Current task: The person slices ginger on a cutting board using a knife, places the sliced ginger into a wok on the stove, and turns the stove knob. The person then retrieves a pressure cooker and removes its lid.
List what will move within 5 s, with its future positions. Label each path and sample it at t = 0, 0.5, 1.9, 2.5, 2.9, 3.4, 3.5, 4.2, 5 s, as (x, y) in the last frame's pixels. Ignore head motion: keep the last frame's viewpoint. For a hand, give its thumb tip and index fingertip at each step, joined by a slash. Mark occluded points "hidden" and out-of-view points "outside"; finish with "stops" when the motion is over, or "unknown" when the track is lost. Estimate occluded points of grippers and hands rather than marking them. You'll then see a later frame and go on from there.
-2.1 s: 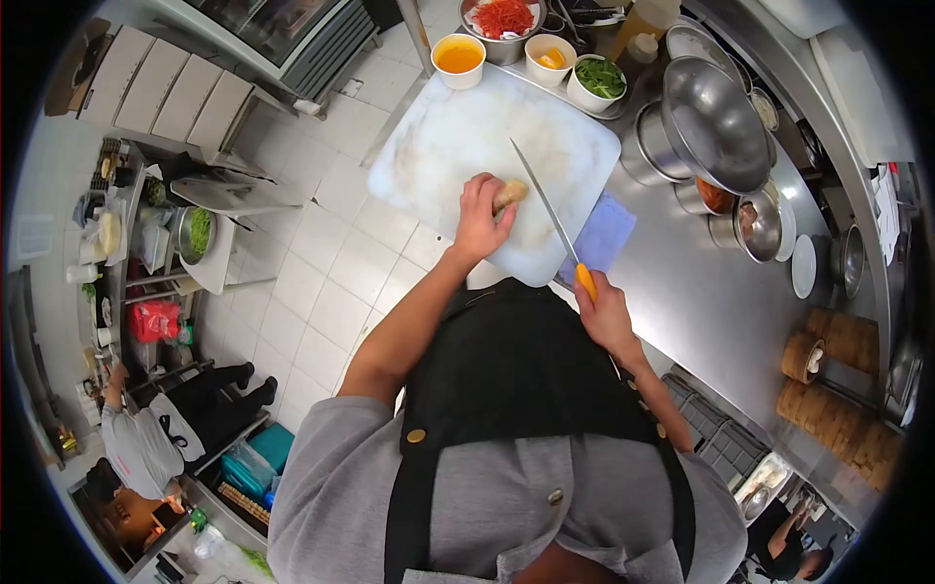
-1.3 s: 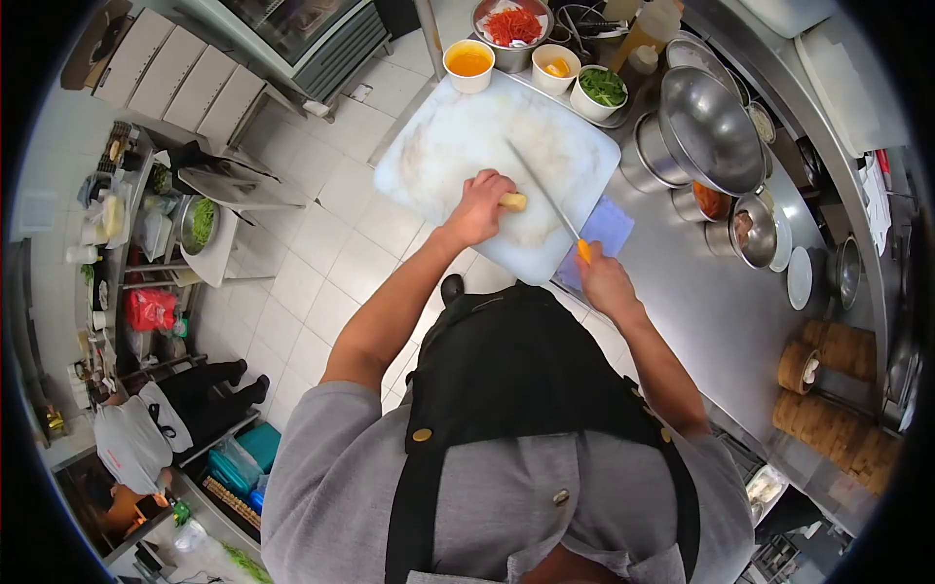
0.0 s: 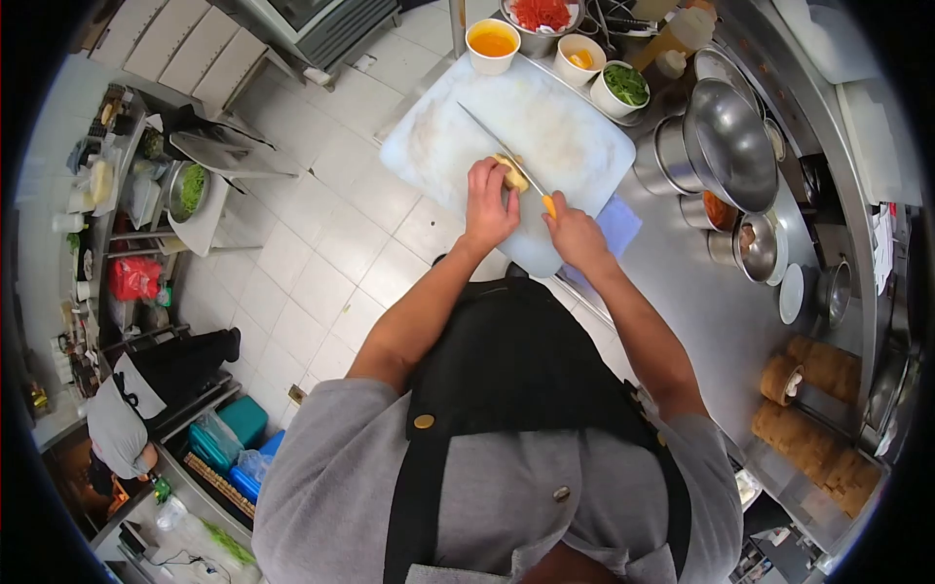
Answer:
chef's knife with orange handle: (513, 159) (535, 183) (529, 180) (531, 188) (518, 167) (536, 207) (534, 213) (504, 169) (500, 165)
left hand: (511, 192)/(507, 166) (504, 185)/(501, 157) (503, 186)/(508, 155) (503, 187)/(511, 160) (505, 188)/(514, 162) (493, 199)/(497, 170) stops
right hand: (551, 220)/(559, 201) (583, 244)/(590, 219) (556, 247)/(567, 229) (549, 258)/(561, 243) (528, 236)/(543, 224) (561, 273)/(572, 256) (562, 279)/(572, 260) (533, 236)/(543, 217) (517, 242)/(527, 220)

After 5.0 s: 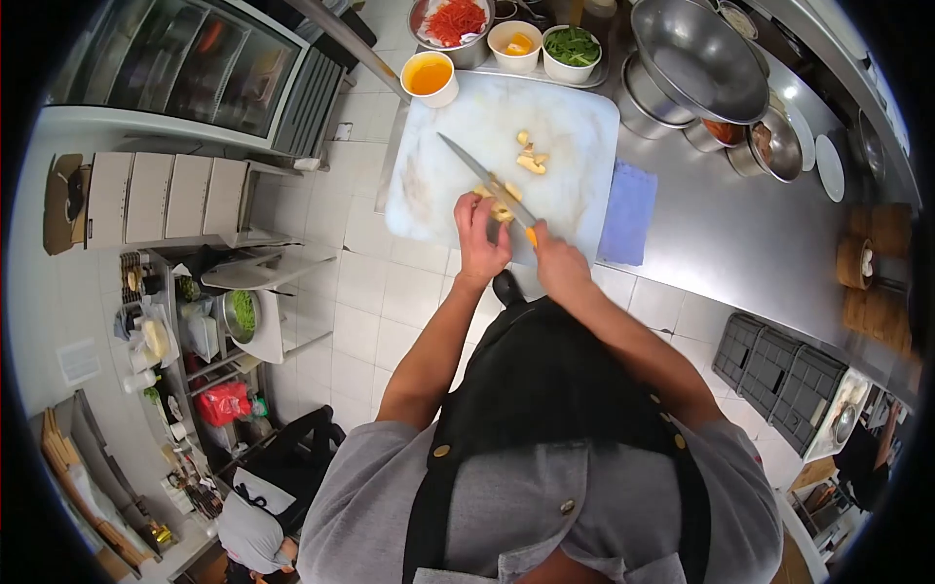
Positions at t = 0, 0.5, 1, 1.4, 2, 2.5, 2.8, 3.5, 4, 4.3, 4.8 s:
chef's knife with orange handle: (494, 188) (518, 220) (525, 208) (536, 233) (507, 181) (530, 219) (525, 238) (517, 237) (523, 246) (531, 259) (515, 239)
piece of ginger root: (500, 207) (498, 213) (496, 210) (497, 211) (494, 208) (486, 223) stops
left hand: (503, 226)/(492, 199) (501, 227)/(489, 199) (503, 227)/(485, 204) (504, 223)/(484, 200) (505, 224)/(483, 202) (506, 236)/(481, 219) (499, 236)/(468, 215) stops
right hand: (542, 253)/(543, 227) (577, 283)/(575, 255) (577, 265)/(579, 244) (593, 288)/(596, 265) (574, 230)/(567, 206) (593, 264)/(590, 239) (589, 281)/(585, 254) (578, 285)/(578, 260) (584, 308)/(587, 278) (588, 329)/(593, 298) (581, 296)/(577, 270)

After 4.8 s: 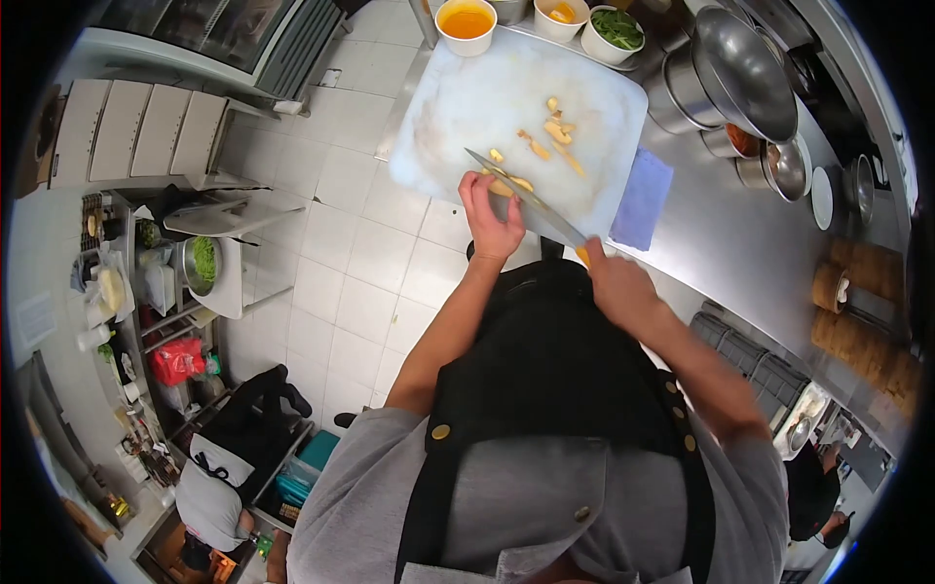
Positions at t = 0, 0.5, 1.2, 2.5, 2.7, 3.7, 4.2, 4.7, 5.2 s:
chef's knife with orange handle: (536, 204) (569, 172) (571, 178) (572, 196) (578, 195) (547, 174) (540, 168) (543, 199) (549, 194)
piece of ginger root: (501, 185) (504, 176) (506, 136) (520, 172) (523, 170) (514, 174) (522, 181) stops
left hand: (513, 200)/(494, 176) (516, 177)/(494, 159) (525, 144)/(483, 129) (524, 186)/(514, 160) (521, 185)/(514, 159) (516, 185)/(506, 161) (523, 186)/(511, 162) (522, 192)/(515, 173) (526, 192)/(517, 172)
right hand: (598, 273)/(596, 246) (615, 228)/(618, 206) (607, 235)/(607, 213) (622, 254)/(624, 228) (623, 259)/(626, 231) (595, 238)/(596, 215) (587, 233)/(584, 210) (594, 270)/(591, 243) (600, 256)/(600, 235)

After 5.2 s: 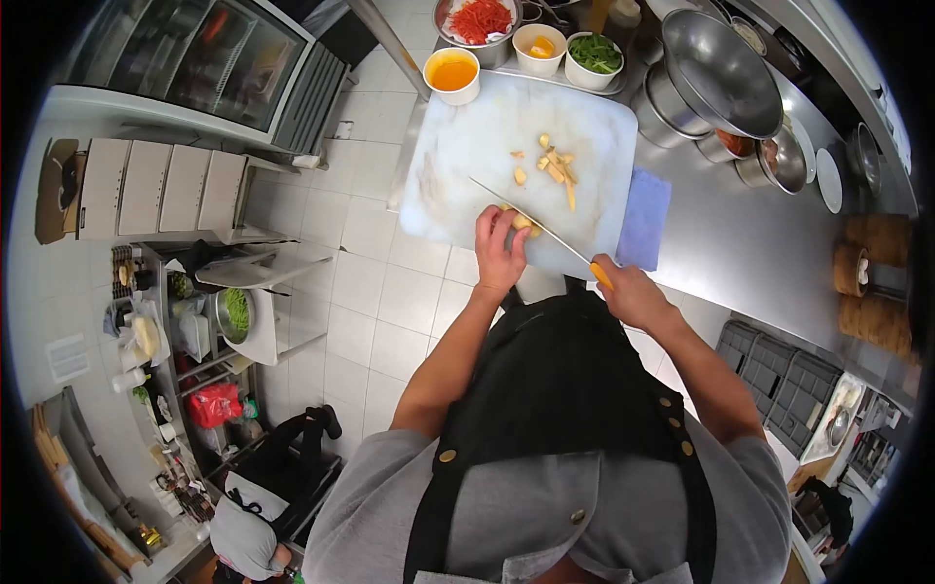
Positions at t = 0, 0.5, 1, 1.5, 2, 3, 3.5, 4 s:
chef's knife with orange handle: (545, 231) (537, 229) (521, 201) (541, 228) (535, 239) (644, 177) (591, 135) (591, 135)
piece of ginger root: (522, 223) (510, 217) (518, 218) (522, 222) (513, 228) hidden hidden (452, 188)
bunch of ginger peel trimmings: (554, 166) (554, 166) (554, 166) (554, 166) (554, 166) (554, 166) (554, 166) (512, 192)
left hand: (526, 231)/(514, 213) (520, 230)/(517, 216) (521, 231)/(520, 216) (523, 233)/(526, 216) (519, 240)/(518, 221) (523, 195)/(529, 153) (489, 208)/(470, 190) (508, 272)/(531, 278)
right hand: (603, 283)/(601, 263) (594, 298)/(588, 273) (568, 275)/(570, 255) (575, 295)/(581, 275) (593, 302)/(592, 283) (695, 236)/(697, 207) (550, 213)/(547, 159) (519, 210)/(489, 183)

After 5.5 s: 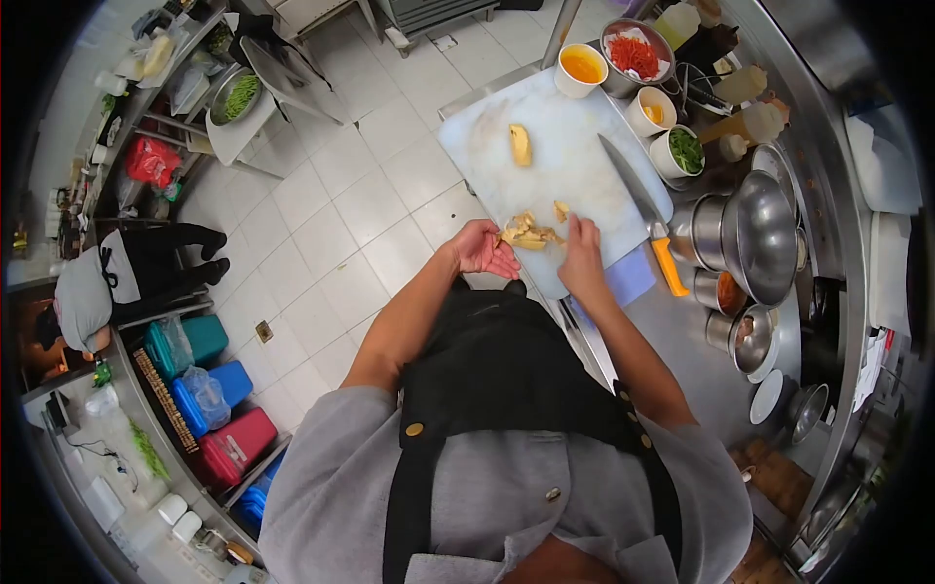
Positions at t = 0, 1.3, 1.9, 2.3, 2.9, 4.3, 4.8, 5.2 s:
bunch of ginger peel trimmings: (530, 232) (491, 240) (410, 153) (422, 58) outside hidden hidden hidden
left hand: (497, 229)/(511, 257) (499, 222)/(516, 245) (424, 125)/(426, 145) (432, 33)/(432, 46) outside outside/(536, 8) outside (382, 27)/(378, 45)
right hand: (572, 254)/(572, 215) (500, 238)/(502, 209) (546, 249)/(567, 219) (494, 235)/(499, 227) outside outside outside outside/(379, 19)

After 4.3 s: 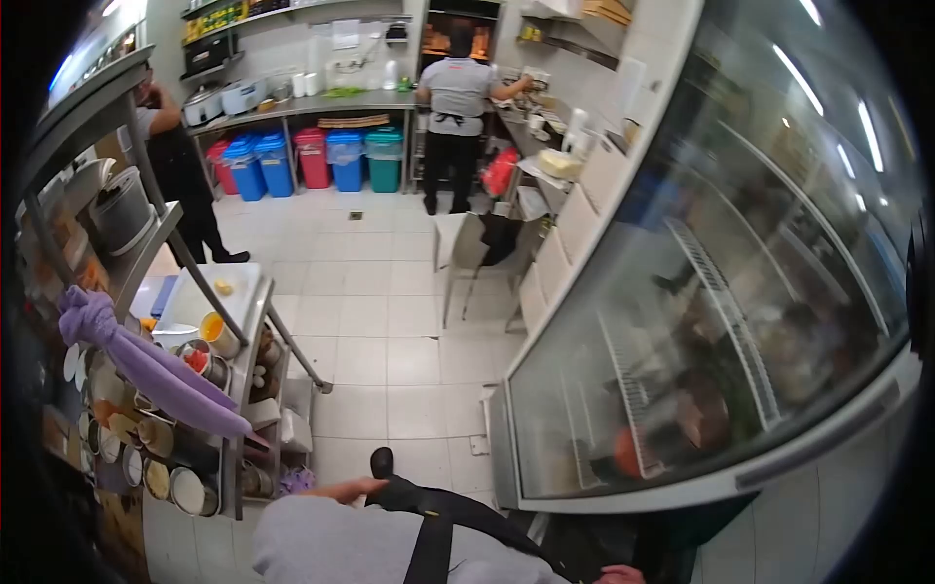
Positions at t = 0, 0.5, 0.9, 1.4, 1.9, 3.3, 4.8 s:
chef's knife with orange handle: (175, 330) (175, 330) (175, 330) (175, 330) (175, 330) (168, 256) (189, 302)
blue cleaning cloth: (164, 295) (164, 295) (164, 295) (164, 295) (161, 301) (191, 303) (160, 286)
left hand: (392, 486)/(391, 485) (376, 299)/(407, 312) (296, 236)/(299, 239) (222, 256)/(202, 267) (167, 275)/(158, 283) (175, 294)/(179, 302) (206, 276)/(212, 280)
right hand: (611, 575)/(603, 568) (362, 306)/(375, 292) (386, 297)/(383, 294) (300, 230)/(293, 235) (234, 205)/(229, 215) (169, 231)/(163, 236) (190, 273)/(183, 281)

